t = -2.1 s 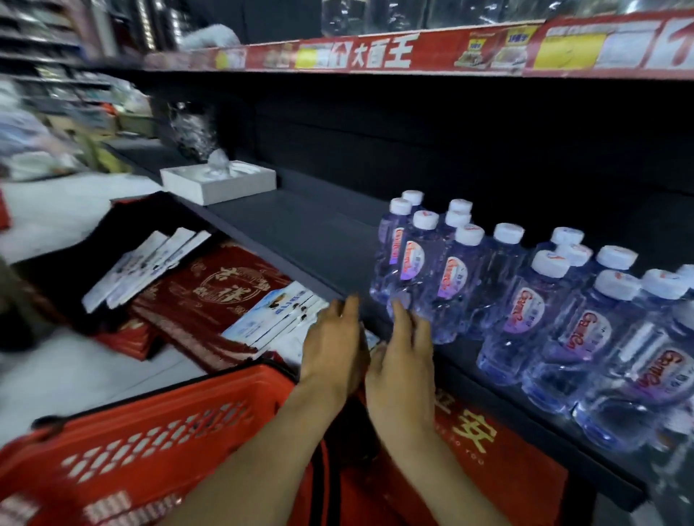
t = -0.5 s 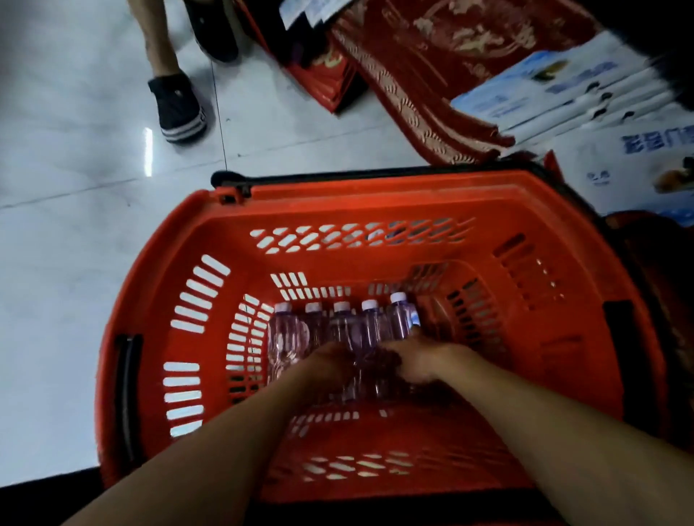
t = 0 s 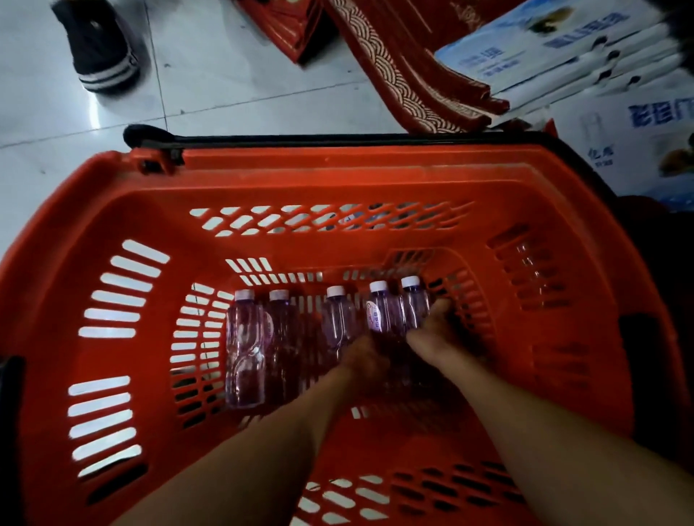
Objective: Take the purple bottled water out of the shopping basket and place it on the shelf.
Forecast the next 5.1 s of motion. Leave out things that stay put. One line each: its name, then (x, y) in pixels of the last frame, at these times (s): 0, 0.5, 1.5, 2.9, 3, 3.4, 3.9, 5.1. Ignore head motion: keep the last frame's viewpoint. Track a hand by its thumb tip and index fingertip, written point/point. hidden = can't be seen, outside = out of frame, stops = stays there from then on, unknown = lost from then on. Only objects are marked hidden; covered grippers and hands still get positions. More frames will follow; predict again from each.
purple water bottle: (416, 320) (413, 340) hidden hidden hidden hidden hidden hidden
right hand: (401, 331)/(429, 307) (400, 364)/(388, 359) unknown

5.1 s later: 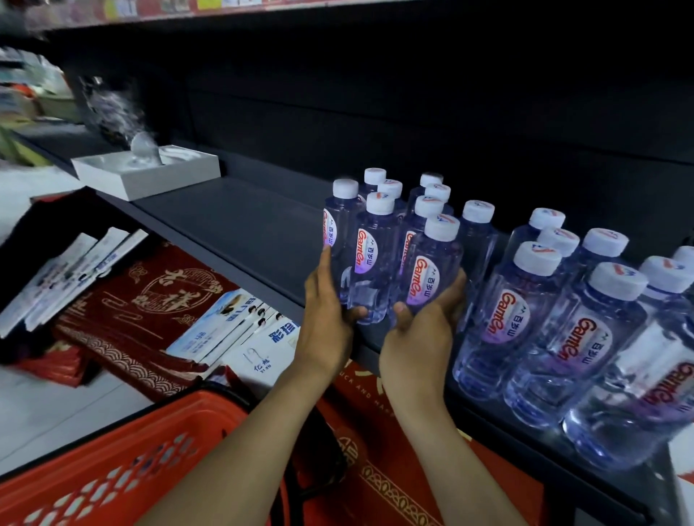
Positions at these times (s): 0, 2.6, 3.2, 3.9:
purple water bottle: (429, 280) hidden hidden (418, 296)
purple water bottle: outside outside outside (116, 518)
left hand: (359, 308)/(325, 243) outside outside outside/(107, 502)
right hand: (405, 302)/(465, 263) outside outside outside/(114, 491)

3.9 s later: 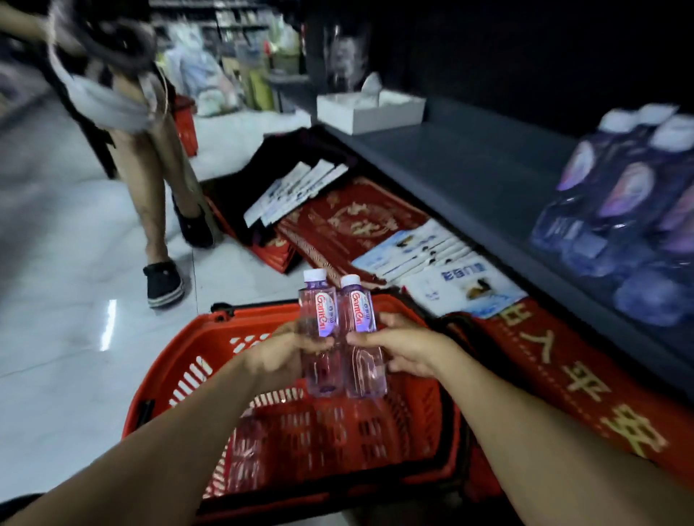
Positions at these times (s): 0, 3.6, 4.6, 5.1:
purple water bottle: (361, 338) (563, 154) stops
purple water bottle: (321, 334) (521, 153) stops
left hand: (335, 352)/(346, 331) (498, 207)/(491, 176) (240, 437)/(240, 428) (241, 443)/(234, 446)
right hand: (342, 345)/(349, 328) (499, 212)/(508, 197) (306, 405)/(298, 395) (294, 444)/(297, 446)

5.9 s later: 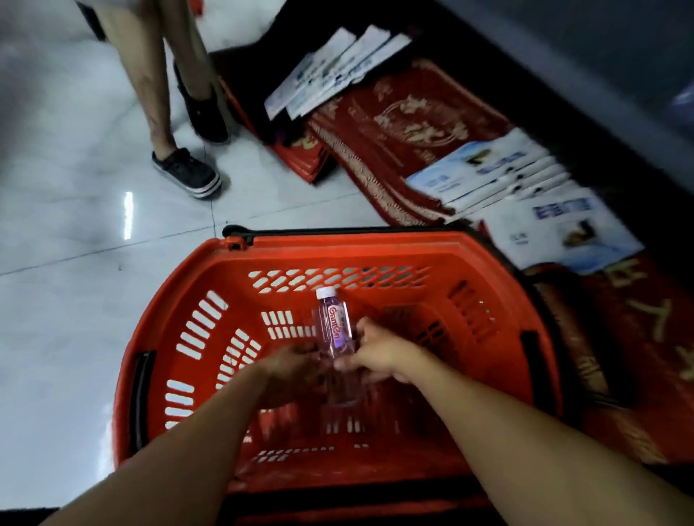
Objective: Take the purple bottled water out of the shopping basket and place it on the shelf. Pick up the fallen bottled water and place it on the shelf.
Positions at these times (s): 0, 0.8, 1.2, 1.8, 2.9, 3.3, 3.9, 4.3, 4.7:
purple water bottle: (337, 345) outside outside outside outside stops
red shopping basket: (342, 374) (342, 374) (342, 374) (342, 374) (323, 350) (126, 352) (159, 349) stops
left hand: (330, 369)/(342, 360) outside outside outside (217, 373)/(220, 346) (209, 336)/(222, 322) (338, 217)/(346, 209) (348, 333)/(336, 317) (369, 318)/(368, 293)
right hand: (333, 367)/(344, 335) outside outside outside (538, 359)/(521, 338) (299, 394)/(294, 350) (351, 282)/(343, 278) (391, 318)/(392, 292) (370, 327)/(378, 303)

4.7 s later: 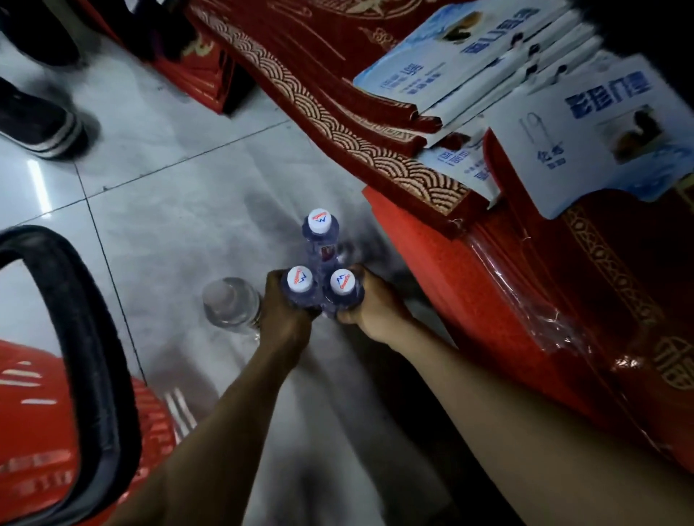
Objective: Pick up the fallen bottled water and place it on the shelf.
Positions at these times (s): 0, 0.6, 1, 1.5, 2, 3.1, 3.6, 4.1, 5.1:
purple water bottle: (303, 290) (368, 353) hidden hidden hidden hidden hidden hidden hidden
purple water bottle: (343, 293) (434, 358) hidden hidden hidden hidden hidden hidden hidden
left hand: (328, 311)/(319, 278) (376, 300)/(398, 292) unknown
right hand: (331, 320)/(338, 281) (406, 305)/(381, 305) unknown

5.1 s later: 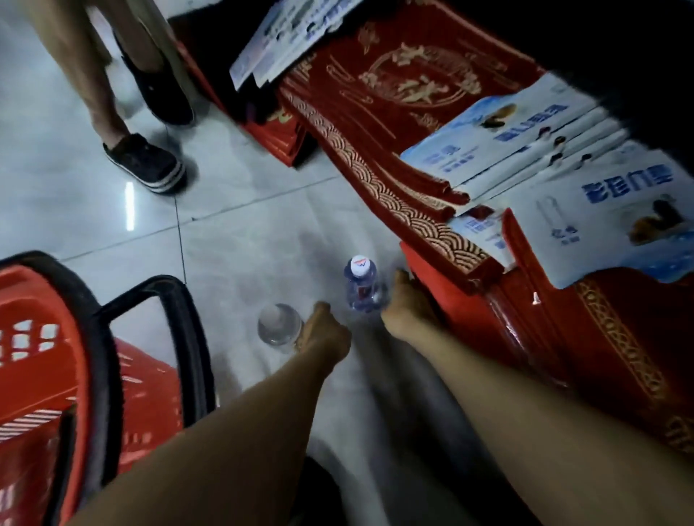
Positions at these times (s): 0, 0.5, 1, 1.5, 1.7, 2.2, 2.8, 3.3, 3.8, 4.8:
purple water bottle: (362, 283) (374, 297) (461, 296) hidden hidden hidden hidden hidden hidden hidden
clear bottle with cream label: (281, 326) (281, 326) (281, 326) (281, 326) (281, 326) (281, 326) (281, 326) (281, 326) (281, 326) (338, 335)
left hand: (343, 331)/(328, 304) (358, 312)/(369, 291) (408, 266)/(417, 245) unknown
right hand: (386, 303)/(396, 277) (373, 307)/(378, 290) (450, 263)/(476, 243) unknown

